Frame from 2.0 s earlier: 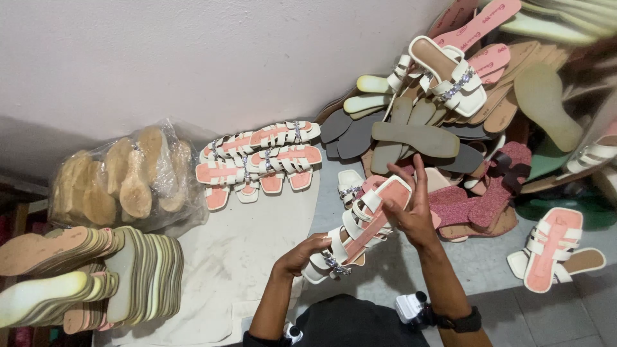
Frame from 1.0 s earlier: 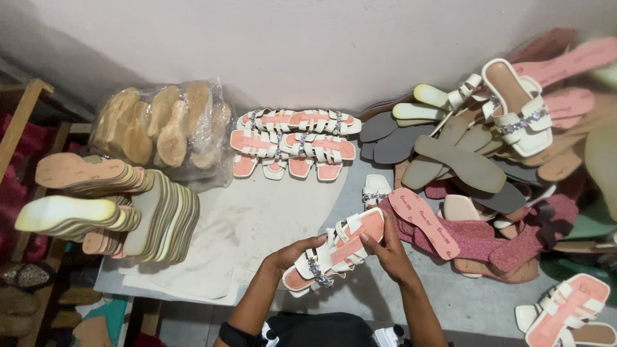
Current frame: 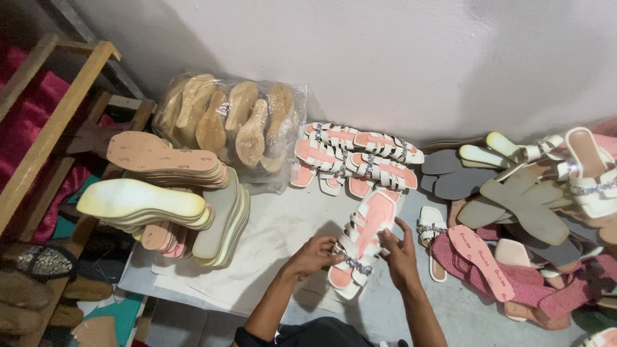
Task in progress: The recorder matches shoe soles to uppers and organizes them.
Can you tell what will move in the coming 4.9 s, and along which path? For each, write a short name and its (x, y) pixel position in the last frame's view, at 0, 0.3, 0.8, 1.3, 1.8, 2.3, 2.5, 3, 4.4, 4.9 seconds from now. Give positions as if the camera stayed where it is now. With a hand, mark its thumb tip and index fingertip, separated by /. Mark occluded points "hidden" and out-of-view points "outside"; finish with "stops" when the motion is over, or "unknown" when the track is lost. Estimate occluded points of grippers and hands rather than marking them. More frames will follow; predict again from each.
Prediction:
nested pair of white and pink sandals: (362, 243) (338, 195) (326, 151) (316, 148) (313, 147) (315, 146) (319, 150) (329, 194) (324, 210) (324, 210)
left hand: (342, 258)/(343, 245) (325, 212)/(323, 203) (318, 175)/(312, 161) (308, 173)/(301, 170) (310, 181)/(297, 177) (310, 173)/(307, 173) (321, 182)/(318, 181) (315, 194)/(311, 196) (402, 243)/(404, 241) (501, 286)/(493, 282)
right hand: (385, 232)/(394, 220) (342, 218)/(351, 204) (328, 177)/(341, 162) (318, 171)/(331, 157) (320, 182)/(330, 171) (323, 175)/(321, 177) (325, 176)/(329, 174) (355, 200)/(352, 198) (442, 275)/(457, 265) (531, 317)/(537, 307)

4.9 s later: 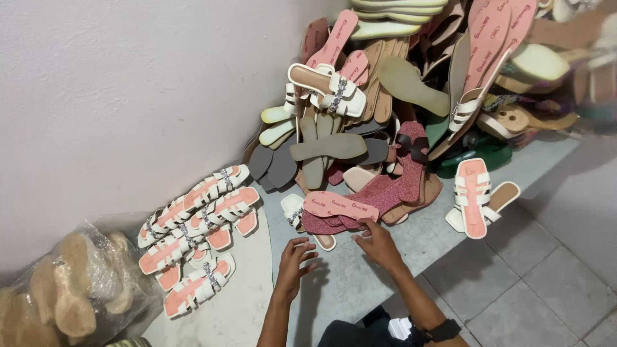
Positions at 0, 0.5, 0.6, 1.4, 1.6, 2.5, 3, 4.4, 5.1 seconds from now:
stack of pink insoles: (341, 208) (337, 216) (333, 215) (300, 223) (303, 226) (318, 231) (324, 228) (298, 242) (306, 236)
pink glitter insole: (378, 191) (378, 191) (378, 191) (364, 206) (360, 206) (332, 229) (331, 226) (303, 240) hidden
pink glitter insole: hidden hidden hidden hidden hidden (361, 197) (361, 197) (338, 211) (308, 233)
left hand: (304, 245)/(307, 242) (317, 235)/(321, 241) (315, 235)/(321, 241) (314, 226)/(307, 219) (316, 234)/(309, 222) (327, 245)/(316, 225) (321, 242)/(326, 233) (300, 246)/(309, 242) (304, 240)/(313, 231)
right hand: (352, 239)/(357, 224) (367, 222)/(360, 207) (361, 232)/(360, 204) (356, 217)/(342, 202) (353, 216)/(340, 202) (329, 216)/(321, 212) (338, 200)/(324, 202) (336, 214)/(334, 202) (315, 233)/(307, 214)

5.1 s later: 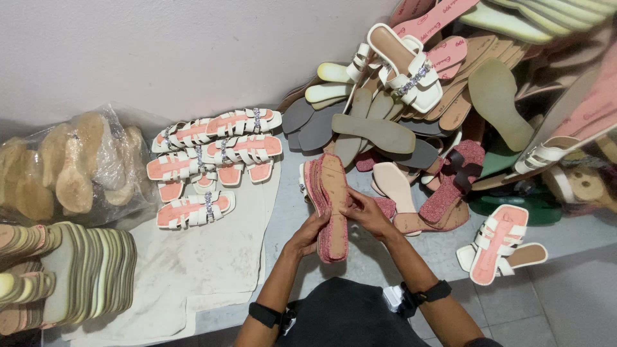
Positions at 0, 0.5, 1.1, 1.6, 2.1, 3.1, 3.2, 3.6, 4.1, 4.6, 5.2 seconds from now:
stack of pink insoles: (327, 207) (312, 208) (301, 208) (316, 208) (320, 210) (312, 208) (314, 208) (322, 210) (306, 209) (305, 210) (319, 206)
pink glitter insole: (335, 206) (318, 207) (307, 207) hidden hidden hidden hidden hidden hidden hidden hidden
pink glitter insole: (382, 207) (348, 204) (345, 199) (339, 198) (327, 208) hidden hidden hidden hidden hidden hidden
pink glitter insole: hidden hidden hidden hidden (365, 207) (359, 192) (352, 191) (329, 210) hidden hidden hidden
pink glitter insole: hidden hidden hidden hidden hidden (355, 208) (355, 208) (355, 208) (352, 211) (348, 204) (330, 213)
left hand: (329, 211)/(339, 206) (327, 218)/(328, 210) (319, 213)/(319, 211) (332, 216)/(334, 210) (336, 220)/(336, 207) (330, 217)/(329, 209) (332, 218)/(330, 208) (339, 224)/(337, 209) (324, 215)/(320, 207) (322, 216)/(319, 207) (330, 221)/(328, 202)
right hand: (343, 210)/(340, 188) (357, 218)/(360, 194) (361, 221)/(364, 201) (355, 207)/(348, 201) (343, 221)/(339, 210) (366, 209)/(368, 196) (363, 210)/(363, 190) (340, 222)/(336, 201) (358, 226)/(364, 203) (361, 227)/(364, 208) (344, 213)/(339, 194)

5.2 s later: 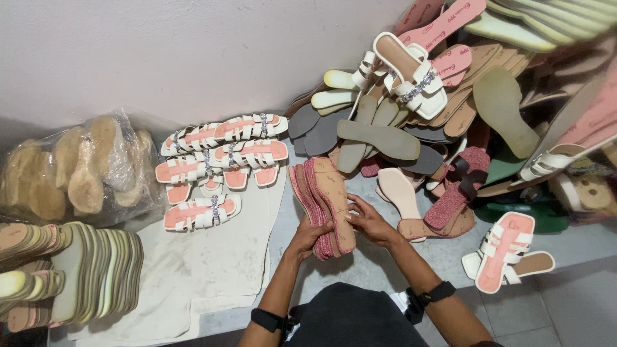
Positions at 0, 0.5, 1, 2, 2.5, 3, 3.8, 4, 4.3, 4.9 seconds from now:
stack of pink insoles: (323, 207) (332, 209) (358, 199) (365, 204) (309, 223) (234, 252) (145, 283) (149, 276) (156, 265) (150, 266)
left hand: (333, 221)/(332, 203) (339, 235)/(337, 214) (363, 225)/(347, 189) (362, 233)/(346, 199) (308, 246)/(288, 219) (196, 273)/(200, 252) (132, 272)/(99, 264) (142, 269)/(104, 256) (139, 272)/(132, 268) (140, 293)/(135, 282)
right hand: (347, 214)/(342, 196) (348, 221)/(352, 189) (362, 225)/(370, 191) (369, 227)/(371, 197) (324, 239)/(318, 209) (248, 254)/(236, 251) (144, 282)/(140, 276) (144, 291)/(152, 279) (143, 273)/(156, 262) (139, 275)/(155, 261)

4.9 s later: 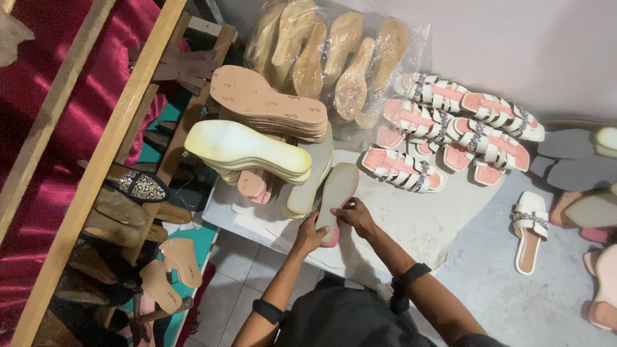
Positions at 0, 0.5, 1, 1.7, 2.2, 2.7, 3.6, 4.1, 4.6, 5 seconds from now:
stack of pink insoles: (335, 203) (338, 201) (361, 214) stops
white jeweled sandal with tan insole: (529, 230) (529, 230) (529, 230) (529, 230) (529, 230) (520, 233) outside outside outside (570, 227)
left hand: (329, 228)/(321, 212) (334, 228)/(321, 211) (423, 250)/(416, 227) (607, 323)/(595, 299) (583, 293)/(567, 275) (556, 267)/(530, 251) outside outside outside outside/(616, 248)
right hand: (335, 210)/(342, 203) (340, 213)/(348, 205) (448, 249)/(455, 235) (616, 343)/(616, 332) (592, 301)/(592, 290) (553, 275)/(560, 263) outside outside outside outside

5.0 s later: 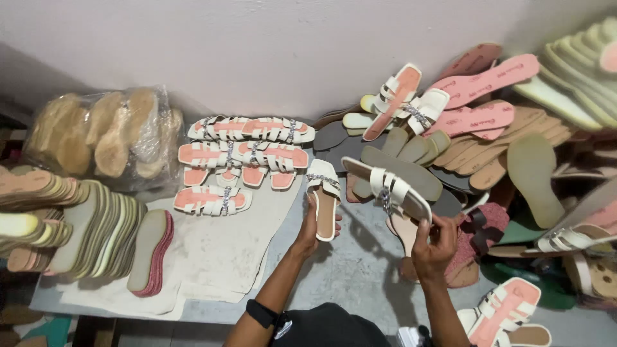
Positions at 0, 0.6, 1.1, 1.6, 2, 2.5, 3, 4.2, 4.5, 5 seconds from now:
white jeweled sandal with tan insole: (324, 197) (323, 183) (315, 179) (321, 177) (348, 192) (350, 229) (351, 228) (350, 242) (323, 226) (257, 217)
white jeweled strappy sandal: (389, 190) (338, 219) (332, 221) (336, 218) (347, 228) (350, 232) (351, 231) (350, 245) (324, 247) (274, 220)
left hand: (308, 198)/(334, 203) (306, 192)/(330, 191) (303, 184)/(332, 188) (324, 197)/(331, 187) (344, 214)/(344, 202) (346, 247)/(345, 221) (346, 220)/(351, 211) (344, 254)/(344, 232) (320, 244)/(318, 231) (261, 227)/(263, 222)
right hand: (424, 219)/(429, 215) (360, 255)/(359, 245) (351, 264)/(349, 253) (355, 258)/(355, 247) (354, 238)/(377, 208) (354, 238)/(358, 227) (350, 245)/(359, 218) (359, 253)/(361, 240) (336, 251)/(341, 230) (286, 229)/(288, 220)

